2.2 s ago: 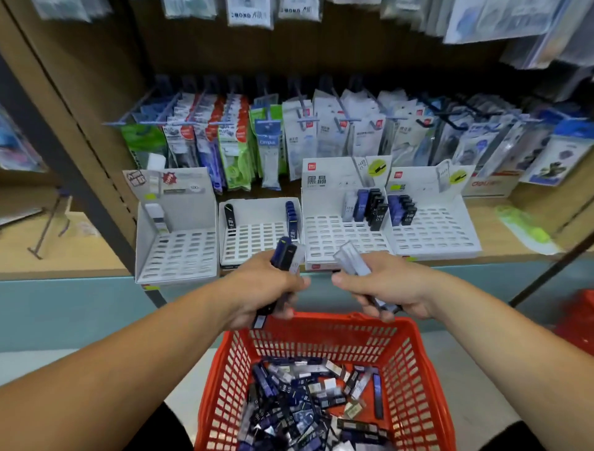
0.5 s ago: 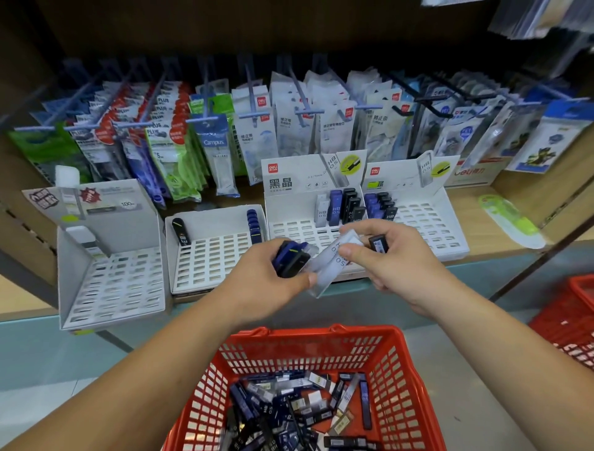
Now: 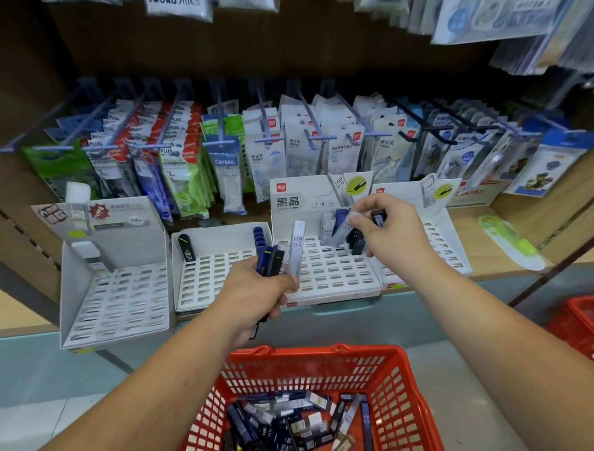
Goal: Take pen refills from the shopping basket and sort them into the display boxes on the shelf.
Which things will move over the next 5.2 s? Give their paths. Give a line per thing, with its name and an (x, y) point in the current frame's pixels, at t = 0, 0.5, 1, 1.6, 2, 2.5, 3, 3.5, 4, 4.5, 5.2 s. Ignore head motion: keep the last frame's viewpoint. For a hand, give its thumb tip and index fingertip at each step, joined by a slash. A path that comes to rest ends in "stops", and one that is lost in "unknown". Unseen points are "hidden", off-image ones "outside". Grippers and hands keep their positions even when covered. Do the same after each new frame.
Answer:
bunch of dark and clear refill cases: (269, 270) (272, 270) (285, 269) (284, 280) (284, 281) (284, 282) (284, 278) (297, 282) (290, 278) (289, 279) (221, 281)
clear refill case: (343, 229) (325, 234) (330, 235) (330, 235) (330, 235) (330, 235) (330, 235) (330, 235) (330, 235) (330, 235) hidden
clear HB refill case: (296, 247) (300, 245) (314, 245) (332, 241) (333, 241) (333, 241) (332, 241) (332, 242) (331, 242) (331, 242) hidden
clear HB refill case: hidden (287, 254) (299, 254) (299, 258) (304, 263) (304, 264) (304, 260) (339, 242) (346, 238) (335, 250) (331, 244)
blue refill case: hidden hidden hidden hidden hidden hidden hidden hidden (304, 280) (304, 279) (262, 261)
blue refill case: hidden hidden hidden hidden hidden hidden hidden hidden (278, 262) (280, 262) (214, 263)
dark refill case with pale label: (379, 219) (354, 227) (348, 226) (363, 229) (361, 228) (360, 230) (345, 236) (381, 227) (377, 231) (363, 244) (303, 243)
left hand: (298, 281)/(287, 273) (301, 274)/(293, 268) (314, 274)/(305, 268) (313, 267)/(305, 268) (318, 274)/(309, 268) (319, 274)/(310, 267) (321, 278)/(308, 270) (331, 277)/(321, 275) (322, 269)/(312, 276) (322, 271)/(311, 282) (258, 279)/(250, 275)
right hand: (352, 215)/(352, 214) (334, 225)/(330, 221) (318, 226)/(318, 219) (341, 229)/(344, 225) (339, 230)/(339, 222) (338, 235)/(339, 229) (316, 232)/(318, 228) (357, 223)/(361, 223) (357, 228)/(358, 223) (345, 245)/(343, 240) (273, 249)/(275, 235)

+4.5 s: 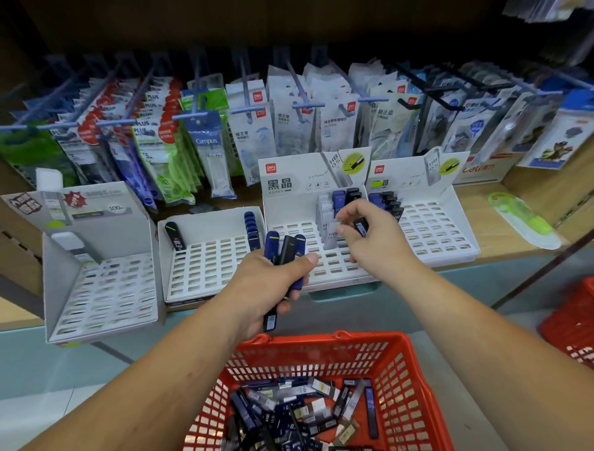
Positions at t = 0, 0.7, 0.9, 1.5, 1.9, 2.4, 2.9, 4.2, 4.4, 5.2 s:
bunch of dark and clear refill cases: (281, 265) (207, 269) (195, 271) (202, 274) (218, 264) (229, 264) (235, 262) (196, 284) (197, 285) (205, 291)
blue refill case: (297, 265) (250, 247) (248, 242) (251, 248) hidden hidden hidden (247, 252) (247, 252) hidden
blue refill case: (271, 247) (200, 250) (187, 251) (194, 255) (206, 249) (222, 250) (225, 246) (258, 253) (255, 260) hidden
dark refill case with pale label: (361, 226) (295, 227) (290, 218) (281, 236) (287, 229) (293, 245) (285, 246) (221, 265) (223, 261) (243, 243)
left hand: (316, 256)/(305, 269) (247, 267)/(239, 262) (232, 267)/(227, 264) (232, 258)/(234, 267) (252, 258)/(246, 264) (265, 267)/(251, 269) (270, 258)/(265, 259) (218, 290)/(213, 288) (225, 284)/(219, 285) (243, 280)/(239, 279)
right hand: (342, 228)/(340, 222) (262, 234)/(265, 219) (264, 221)/(260, 215) (261, 240)/(254, 237) (260, 229)/(255, 230) (290, 209)/(269, 233) (275, 239)/(273, 242) (261, 239)/(263, 226) (259, 248)/(254, 244) (212, 256)/(211, 258)

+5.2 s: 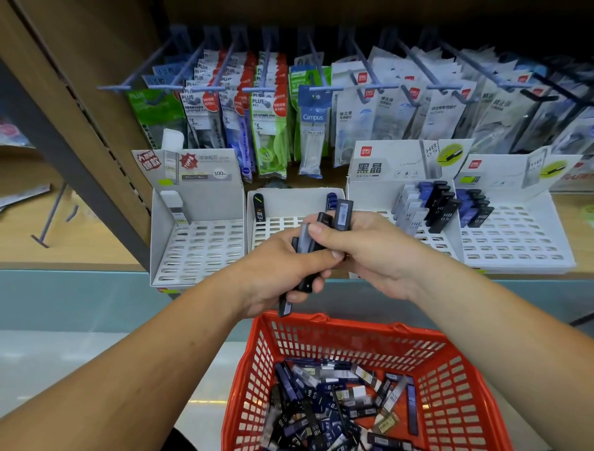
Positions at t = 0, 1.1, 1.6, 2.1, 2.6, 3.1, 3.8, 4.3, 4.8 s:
bunch of dark and clear refill cases: (302, 260) (285, 254) (348, 257) (399, 253) hidden hidden hidden hidden hidden
dark refill case with pale label: (342, 220) (360, 222) (440, 232) (476, 267) (496, 271) (520, 247) (495, 211) (508, 211) (494, 217)
black HB refill case: (315, 253) (345, 244) (438, 265) (484, 288) (505, 294) (526, 275) hidden hidden hidden
black refill case: hidden hidden hidden hidden (457, 256) (463, 238) (463, 223) (459, 220) (459, 220)
translucent HB refill case: hidden (282, 226) (372, 239) (406, 215) (393, 219) hidden hidden (409, 238) (434, 246)
left hand: (340, 256)/(334, 254) (289, 209)/(313, 232) (378, 220)/(382, 247) (403, 209)/(420, 217) (396, 214)/(389, 222) (456, 249)/(447, 244) (414, 232)/(412, 247) (408, 244)/(413, 243) (478, 251)/(453, 261)
right hand: (313, 228)/(306, 230) (324, 215)/(315, 217) (408, 215)/(398, 219) (437, 241)/(424, 248) (461, 256)/(450, 251) (488, 208)/(472, 226) (468, 214)/(470, 204) (478, 194)/(480, 197) (483, 183)/(472, 204)

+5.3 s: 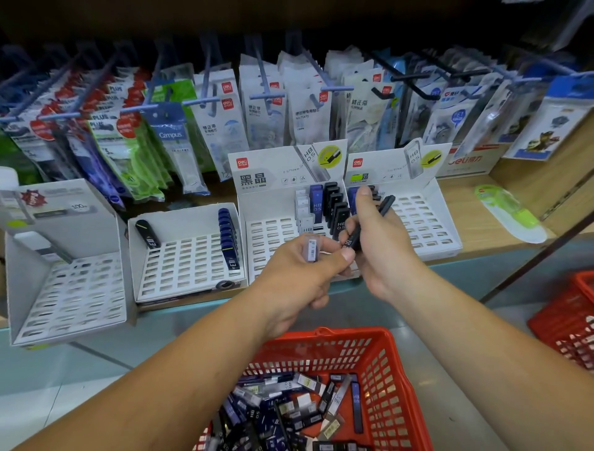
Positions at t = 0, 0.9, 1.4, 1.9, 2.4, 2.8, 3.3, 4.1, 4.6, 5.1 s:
dark refill case with pale label: (371, 221) (405, 256) (393, 253) (394, 253) (405, 263) (421, 276) (442, 231) (434, 227) (429, 220) (417, 218)
black HB refill case: hidden hidden hidden (400, 273) (408, 247) hidden hidden (439, 264) (440, 261) (441, 254)
black HB refill case: (354, 238) (343, 226) (347, 235) hidden hidden hidden (350, 235) stops
translucent HB refill case: (312, 250) (321, 204) (337, 215) (335, 243) (348, 244) (380, 232) (405, 216) (387, 207) (383, 196) (388, 197)
left hand: (348, 251)/(339, 255) (331, 211)/(338, 202) (345, 226)/(349, 220) (347, 220)/(359, 235) (361, 229)/(366, 237) (378, 227)/(385, 209) (401, 209)/(396, 193) (387, 190)/(391, 187) (382, 181)/(388, 182) (401, 215)/(419, 205)
right hand: (361, 185)/(350, 211) (394, 214)/(378, 236) (385, 238)/(384, 239) (382, 231)/(374, 217) (390, 248)/(386, 222) (390, 240)/(385, 237) (416, 227)/(422, 218) (429, 219)/(420, 221) (425, 226)/(421, 229) (424, 225)/(419, 225)

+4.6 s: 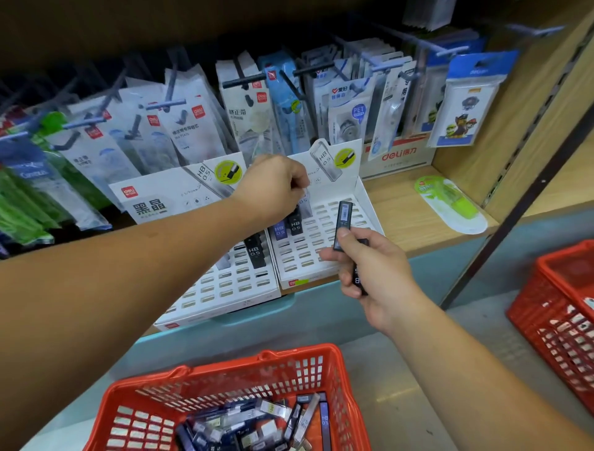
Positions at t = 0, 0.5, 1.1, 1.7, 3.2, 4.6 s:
dark refill case with pale label: (343, 226) (326, 226) (292, 215) (294, 222) (297, 231) (297, 231)
black HB refill case: (359, 270) (355, 263) (339, 256) (327, 250) (287, 239) hidden
left hand: (297, 189)/(304, 189) (308, 225)/(329, 211) (288, 206)/(287, 199) (291, 220)/(289, 220) (255, 261)/(263, 218) outside
right hand: (338, 233)/(338, 236) (334, 232)/(330, 233) (342, 222)/(324, 242) (332, 241)/(340, 242) (316, 232)/(300, 226) outside/(257, 404)

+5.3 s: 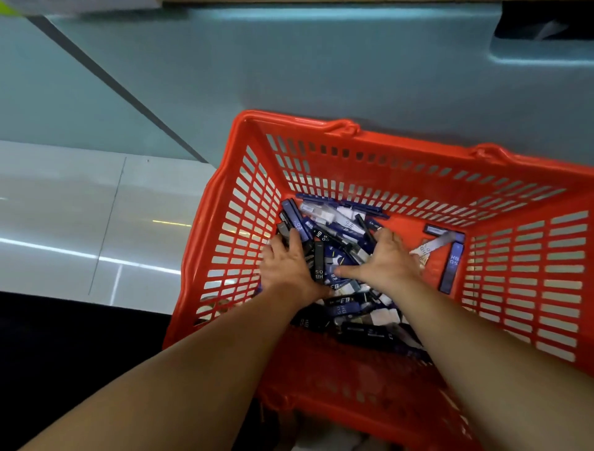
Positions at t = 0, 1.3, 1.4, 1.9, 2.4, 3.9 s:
handful of black refill cases: (290, 237) (310, 251) (315, 249) (324, 245) (325, 201) outside
handful of blue and clear refill cases: (362, 237) (371, 239) (373, 239) (389, 255) (479, 223) outside
left hand: (332, 289)/(288, 225) (318, 279)/(313, 246) (318, 273)/(318, 246) (319, 254)/(326, 224) (344, 203)/(336, 200) outside
right hand: (331, 269)/(376, 235) (366, 249)/(376, 232) (371, 250)/(379, 232) (383, 275)/(387, 258) (413, 229)/(445, 230) (328, 21)/(323, 15)

